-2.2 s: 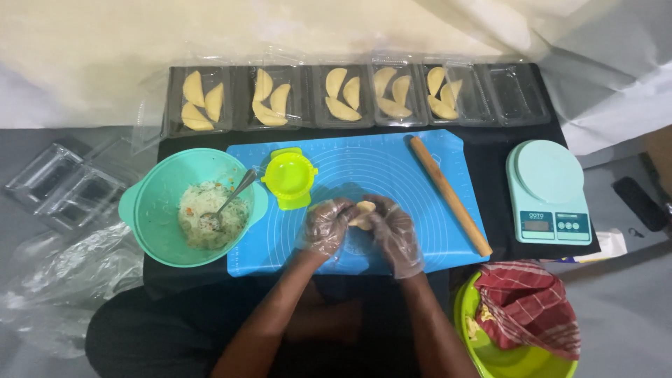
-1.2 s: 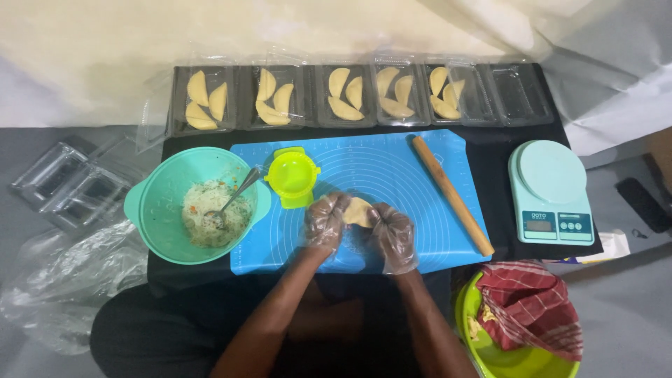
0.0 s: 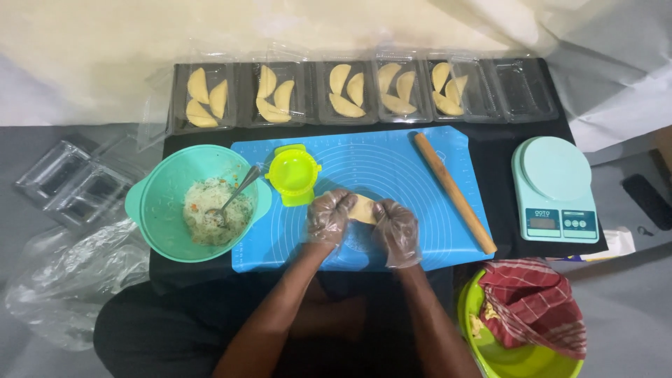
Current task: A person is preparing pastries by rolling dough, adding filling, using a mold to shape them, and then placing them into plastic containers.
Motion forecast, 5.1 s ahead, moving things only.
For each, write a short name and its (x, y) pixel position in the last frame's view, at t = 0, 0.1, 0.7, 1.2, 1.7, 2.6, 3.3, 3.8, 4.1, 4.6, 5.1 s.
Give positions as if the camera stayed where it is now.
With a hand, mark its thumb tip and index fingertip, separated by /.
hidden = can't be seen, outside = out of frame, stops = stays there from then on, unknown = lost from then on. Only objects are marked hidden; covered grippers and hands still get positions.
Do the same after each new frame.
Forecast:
piece of pale yellow dough: (362, 209) (363, 207) (361, 216) (375, 238) (383, 235) (383, 231) (382, 222) (373, 226) stops
wooden rolling pin: (455, 193) (455, 193) (455, 193) (455, 193) (455, 193) (455, 193) (455, 193) (456, 200) (421, 225) (407, 236) (402, 235)
left hand: (355, 198)/(354, 196) (349, 194)/(352, 195) (376, 221)/(368, 191) (374, 226)/(373, 225) (385, 238)/(374, 226) (391, 221)/(380, 218) (384, 219)/(378, 212) (356, 223)/(365, 204) (376, 201)/(380, 185) (392, 201)/(394, 160) (384, 193)/(387, 158)
right hand: (374, 207)/(368, 213) (379, 206)/(370, 208) (381, 220)/(375, 216) (379, 234)/(375, 225) (394, 224)/(387, 225) (380, 237)/(386, 228) (391, 217)/(393, 213) (447, 206)/(461, 192) (434, 221)/(456, 210) (415, 227)/(426, 203) (414, 245)/(413, 212)

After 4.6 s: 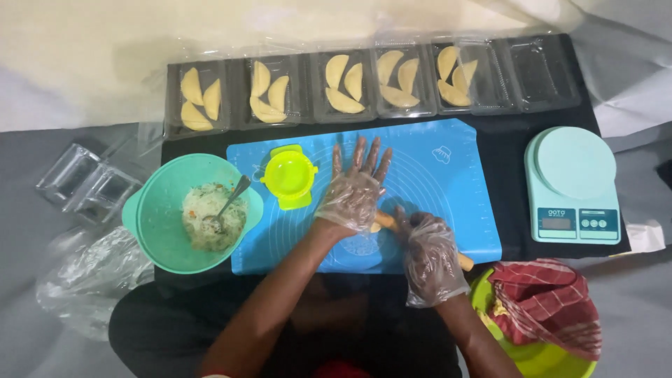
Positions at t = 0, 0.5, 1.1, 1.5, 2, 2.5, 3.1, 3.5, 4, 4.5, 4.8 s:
wooden rolling pin: (405, 231) (398, 228) (382, 243) (378, 245) (379, 231) (391, 221) (382, 236) (371, 239) (364, 250) (366, 263) (380, 246)
left hand: (388, 194)/(390, 150) (377, 187)/(381, 148) (358, 215)/(362, 177) (364, 216)/(360, 170) (354, 229)/(348, 186) (356, 232)/(347, 185) (368, 201)/(375, 167) (351, 212)/(359, 180) (339, 229)/(346, 196) (329, 253)/(338, 219) (360, 221)/(362, 185)
right hand: (411, 224)/(424, 198) (410, 243)/(409, 208) (385, 279)/(371, 236) (371, 235)/(366, 220) (385, 219)/(377, 167) (385, 214)/(405, 184) (355, 236)/(377, 205) (344, 247)/(363, 218) (341, 255)/(358, 227) (370, 271)/(387, 241) (386, 245)/(402, 217)

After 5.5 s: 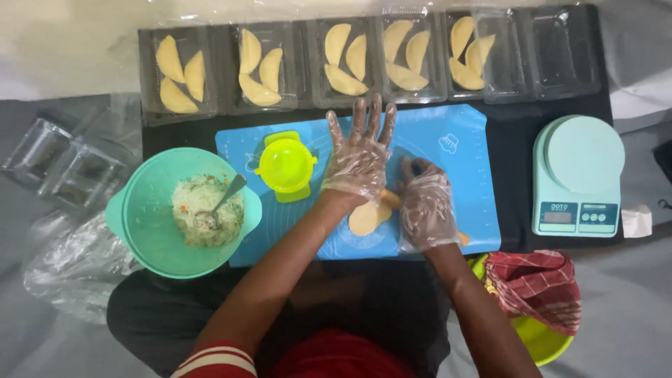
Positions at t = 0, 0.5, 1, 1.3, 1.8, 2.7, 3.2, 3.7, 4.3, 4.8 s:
wooden rolling pin: (406, 208) (411, 217) (393, 219) (395, 227) (397, 262) (345, 212) (343, 207) (355, 223) (341, 207) (325, 204)
left hand: (385, 154)/(391, 110) (379, 179)/(377, 132) (362, 214)/(353, 176) (360, 232)/(351, 193) (352, 282)/(351, 247) (320, 254)/(326, 215) (320, 239)/(320, 213) (327, 255)/(330, 223) (314, 243)/(318, 215) (322, 231)/(319, 219)
right hand: (392, 189)/(406, 164) (398, 214)/(414, 186) (387, 220)/(397, 189) (394, 243)/(402, 210) (405, 258)/(407, 223) (342, 183)/(328, 142) (337, 169)/(323, 127) (357, 186)/(353, 161) (335, 166)/(328, 124) (332, 147)/(335, 112)

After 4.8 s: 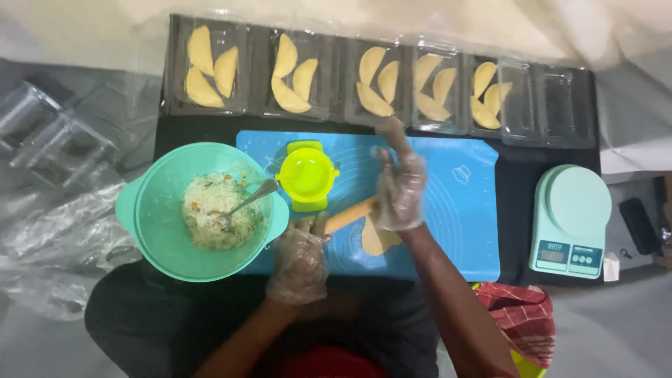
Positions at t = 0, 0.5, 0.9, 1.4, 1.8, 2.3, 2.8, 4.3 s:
wooden rolling pin: (355, 212) (408, 272) (420, 266) (445, 264) (419, 271) (447, 267) (415, 273) (409, 242)
left hand: (344, 239)/(343, 227) (395, 234)/(404, 217) (431, 211)/(442, 175) (475, 201)/(492, 162) (430, 211)/(435, 175) (481, 209)/(493, 169) (453, 214)/(453, 174) (388, 238)/(377, 199)
right hand: (374, 156)/(383, 122) (415, 290)/(421, 269) (423, 300)/(429, 263) (442, 299)/(451, 271) (423, 304)/(429, 272) (447, 299)/(462, 269) (414, 306)/(431, 276) (414, 242)/(415, 240)

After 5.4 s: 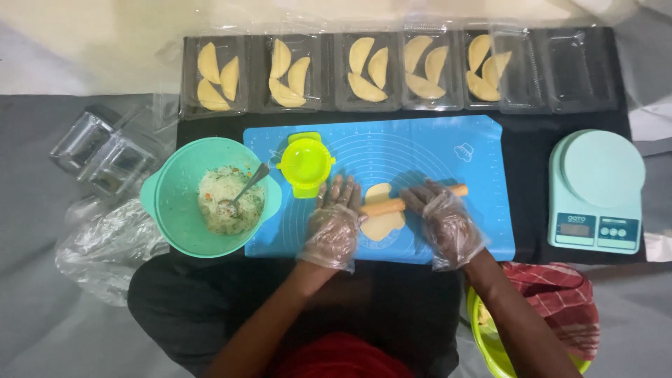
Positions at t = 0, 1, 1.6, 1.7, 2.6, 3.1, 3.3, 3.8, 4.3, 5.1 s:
piece of pale yellow dough: (380, 212) (380, 212) (380, 212) (380, 212) (380, 212) (385, 200) (380, 195) (413, 208) (405, 191) (405, 191)
wooden rolling pin: (394, 206) (393, 232) (356, 203) (353, 194) (315, 175) (327, 208) (327, 208) (327, 208) (329, 182) (422, 200)
left hand: (364, 216)/(357, 184) (351, 266)/(362, 234) (338, 240)/(341, 220) (335, 242)/(340, 216) (303, 210)/(295, 201) (388, 240)/(381, 209) (401, 229)/(391, 202) (391, 207)/(395, 199) (343, 203)/(328, 188) (391, 197)/(396, 176)
right hand: (417, 211)/(412, 179) (422, 247)/(413, 214) (370, 201)/(363, 166) (351, 185)/(346, 149) (400, 171)/(393, 146) (398, 214)/(382, 200) (395, 209)/(387, 199) (430, 200)/(425, 192) (419, 140)/(413, 126) (430, 199)/(438, 184)

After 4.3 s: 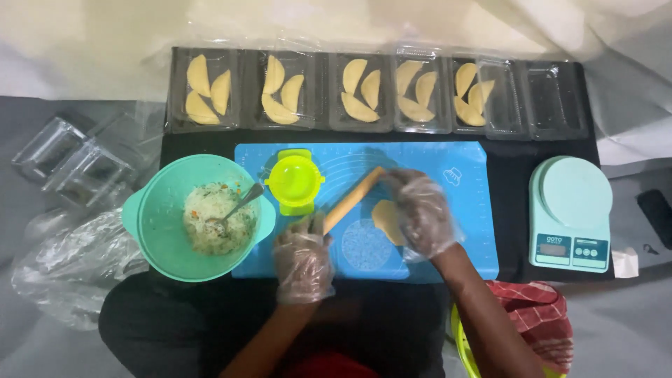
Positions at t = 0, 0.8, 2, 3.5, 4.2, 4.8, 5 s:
wooden rolling pin: (334, 216) (415, 233) (416, 202) (423, 179) stops
left hand: (336, 235)/(322, 220) (383, 229)/(387, 210) (386, 183)/(385, 145) (381, 219)/(385, 216) (378, 209)/(388, 204) (388, 195)/(378, 196) (384, 188)/(384, 186)
right hand: (414, 179)/(408, 167) (419, 232)/(425, 217) (417, 214)/(423, 200) (408, 225)/(412, 215) (407, 207)/(411, 205) (412, 190)/(418, 189) (424, 183)/(436, 172)

